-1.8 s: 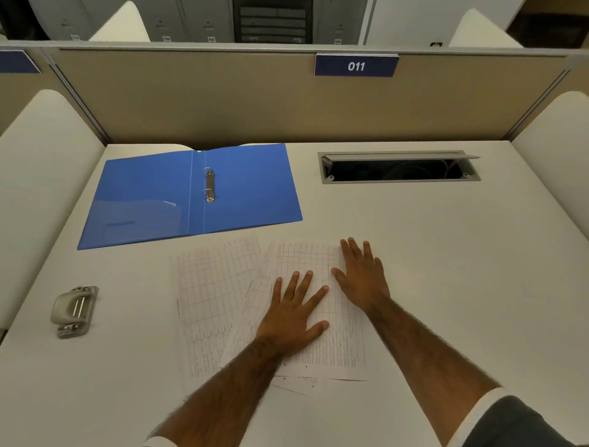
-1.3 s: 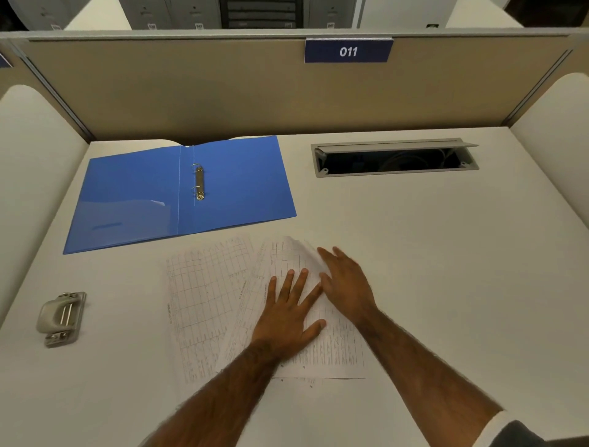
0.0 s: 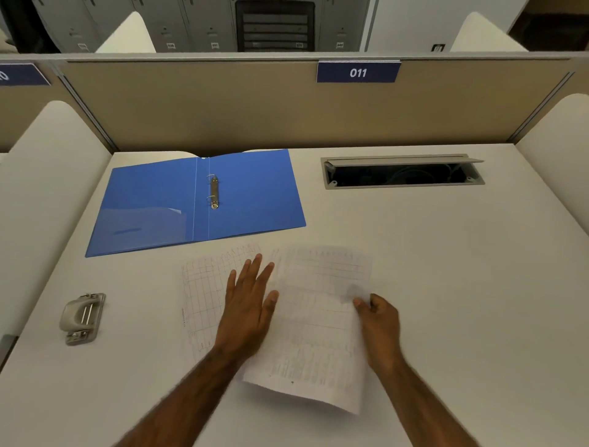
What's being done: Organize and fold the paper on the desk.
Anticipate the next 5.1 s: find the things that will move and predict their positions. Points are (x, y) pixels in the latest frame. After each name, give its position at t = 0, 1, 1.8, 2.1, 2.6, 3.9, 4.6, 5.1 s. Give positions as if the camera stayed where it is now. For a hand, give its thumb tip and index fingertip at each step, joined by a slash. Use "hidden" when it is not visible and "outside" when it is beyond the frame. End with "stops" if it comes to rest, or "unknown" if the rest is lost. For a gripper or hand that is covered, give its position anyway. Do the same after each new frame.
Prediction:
stack of printed paper sheets: (299, 321) (277, 320) (246, 311) (240, 312) (238, 313) (245, 261) (245, 239) (241, 246)
left hand: (275, 289)/(269, 261) (292, 315)/(284, 284) (200, 305)/(185, 274) (220, 324)/(208, 293) (224, 324)/(208, 293) (205, 266)/(210, 259) (210, 244)/(206, 237) (202, 257)/(199, 248)
right hand: (356, 303)/(357, 314) (317, 279)/(337, 261) (267, 274)/(265, 265) (245, 268)/(252, 270) (236, 283)/(248, 264) (280, 272)/(278, 256) (270, 252)/(273, 235) (302, 274)/(307, 276)

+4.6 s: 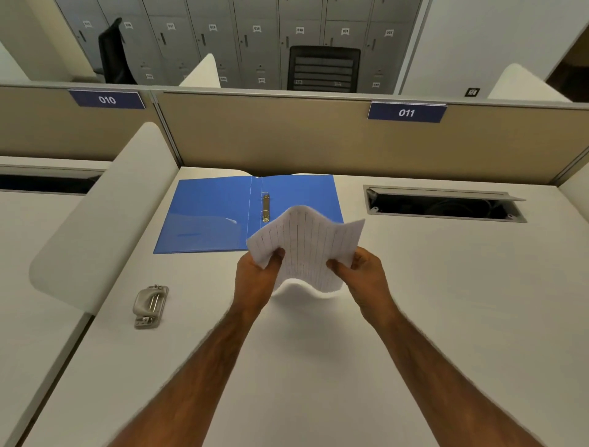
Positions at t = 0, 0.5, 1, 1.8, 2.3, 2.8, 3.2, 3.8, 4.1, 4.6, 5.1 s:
stack of printed paper sheets: (305, 249) (296, 256) (314, 307) (317, 317) (317, 316) (311, 313) (317, 246) (309, 275) (309, 269) (304, 304) (307, 317)
left hand: (279, 249)/(274, 243) (268, 261)/(263, 253) (250, 304)/(238, 296) (293, 323)/(278, 299) (286, 330)/(275, 294) (275, 297)/(274, 293) (278, 265)/(274, 256) (271, 283)/(263, 273) (271, 281)/(263, 271) (272, 267)/(271, 264) (281, 259)/(279, 261)
right hand: (330, 261)/(333, 247) (352, 286)/(356, 289) (356, 329)/(355, 307) (357, 314)/(359, 290) (360, 305)/(364, 291) (348, 308)/(348, 302) (348, 276)/(353, 262) (347, 297)/(351, 290) (348, 297)/(353, 288) (373, 289)/(377, 272) (338, 286)/(334, 288)

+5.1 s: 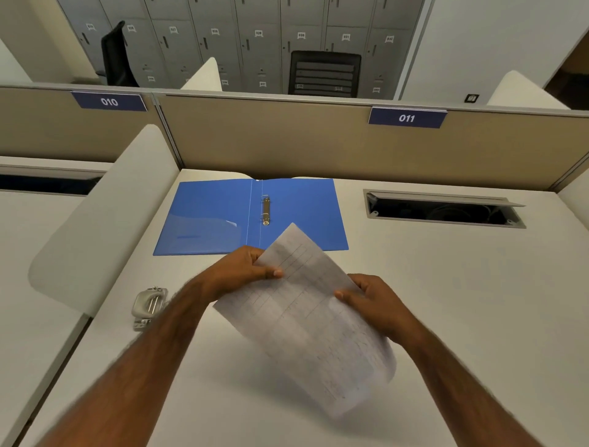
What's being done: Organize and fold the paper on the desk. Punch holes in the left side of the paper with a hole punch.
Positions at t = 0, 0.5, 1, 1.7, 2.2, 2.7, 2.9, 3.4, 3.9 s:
stack of printed paper sheets: (306, 321) (308, 304) (315, 306) (324, 313) (330, 319) (323, 328) (318, 330) (307, 329) (308, 332)
grey metal hole punch: (149, 307) (149, 307) (149, 307) (179, 300) (262, 317) (266, 323) stops
left hand: (281, 262)/(279, 264) (271, 277)/(277, 277) (179, 281)/(178, 279) (173, 295)/(176, 292) (255, 309)/(256, 307) (259, 312)/(254, 309) stops
right hand: (338, 290)/(334, 292) (343, 286)/(338, 286) (350, 294)/(343, 295) (359, 303)/(353, 303) (368, 309)/(361, 309) (359, 317)/(353, 317) (354, 319)/(348, 317) (341, 314)/(336, 313) (342, 317)/(336, 318)

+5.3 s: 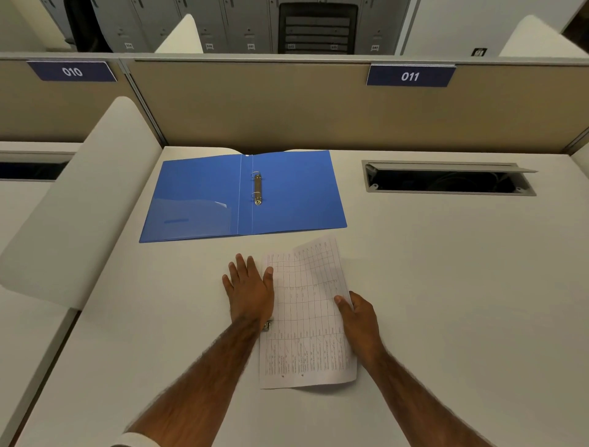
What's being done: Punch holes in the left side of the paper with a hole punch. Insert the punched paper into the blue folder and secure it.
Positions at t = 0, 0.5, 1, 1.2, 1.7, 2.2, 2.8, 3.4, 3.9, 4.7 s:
stack of printed paper sheets: (306, 313) (306, 314) (308, 313) (307, 313) (308, 313) (310, 317) (317, 313) (319, 313) (325, 291) (309, 197)
grey metal hole punch: (260, 310) (260, 312) (260, 313) (259, 315) (260, 311) (260, 306) (175, 305) (133, 309) (127, 310) (127, 310)
left hand: (269, 269)/(248, 257) (263, 271)/(244, 257) (266, 271)/(248, 252) (265, 271)/(249, 252) (268, 267)/(253, 255) (262, 292)/(260, 291) (166, 294)/(170, 290) (122, 294)/(124, 294) (212, 245)/(212, 240) (254, 191)/(257, 194)
right hand: (339, 295)/(333, 296) (338, 295)/(332, 296) (337, 295)/(332, 295) (336, 295)/(332, 295) (338, 293)/(334, 292) (343, 300)/(336, 294) (351, 300)/(345, 294) (349, 301)/(345, 294) (360, 277)/(354, 270) (334, 182)/(330, 181)

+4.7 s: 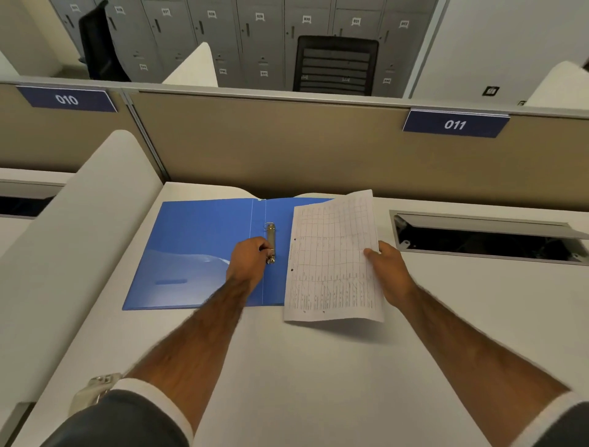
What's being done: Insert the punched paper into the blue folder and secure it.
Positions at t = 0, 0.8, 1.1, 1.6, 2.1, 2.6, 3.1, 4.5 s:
stack of printed paper sheets: (333, 261) (392, 338) (399, 394) (398, 413) (390, 404) (387, 396) (393, 415) (392, 417)
blue ring binder folder: (258, 251) (290, 333) (301, 382) (299, 393) stops
left hand: (266, 247)/(270, 251) (304, 335)/(312, 350) (317, 395)/(324, 408) (343, 432)/(333, 390) (340, 428)/(330, 382) (338, 423)/(328, 376) (337, 424)/(326, 376) (354, 445)/(340, 384)
right hand: (365, 246)/(360, 243) (437, 326)/(427, 323) (448, 380)/(435, 373) (442, 397)/(434, 390) (436, 391)/(431, 380) (430, 381)/(425, 374) (352, 414)/(347, 398) (417, 424)/(442, 405)

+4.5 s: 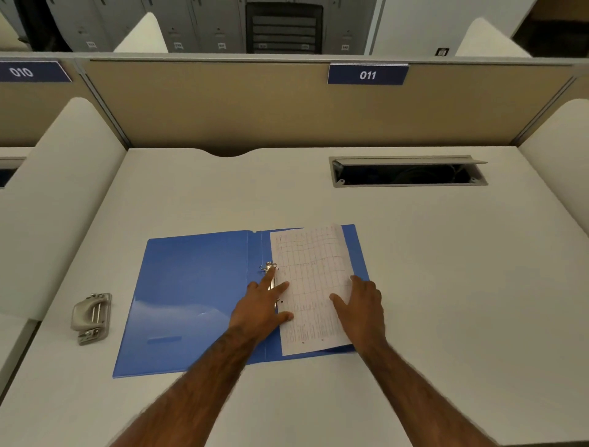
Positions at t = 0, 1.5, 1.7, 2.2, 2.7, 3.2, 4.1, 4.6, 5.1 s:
stack of printed paper sheets: (316, 288) (312, 277) (307, 279) (313, 276) (314, 277) (312, 277) (315, 272) (315, 278) (317, 278)
left hand: (293, 313)/(284, 279) (266, 282)/(269, 294) (267, 291)/(266, 289) (273, 295)/(269, 279) (269, 261)/(266, 255) (269, 261)/(265, 264) (271, 265)/(272, 261) (271, 270)/(267, 267) (273, 291)/(268, 303)
right hand: (335, 292)/(354, 280) (344, 267)/(343, 273) (338, 266)/(337, 272) (342, 266)/(343, 268) (346, 267)/(344, 271) (341, 264)/(340, 266) (346, 263)/(344, 264) (345, 269)/(344, 271) (347, 270)/(347, 272)

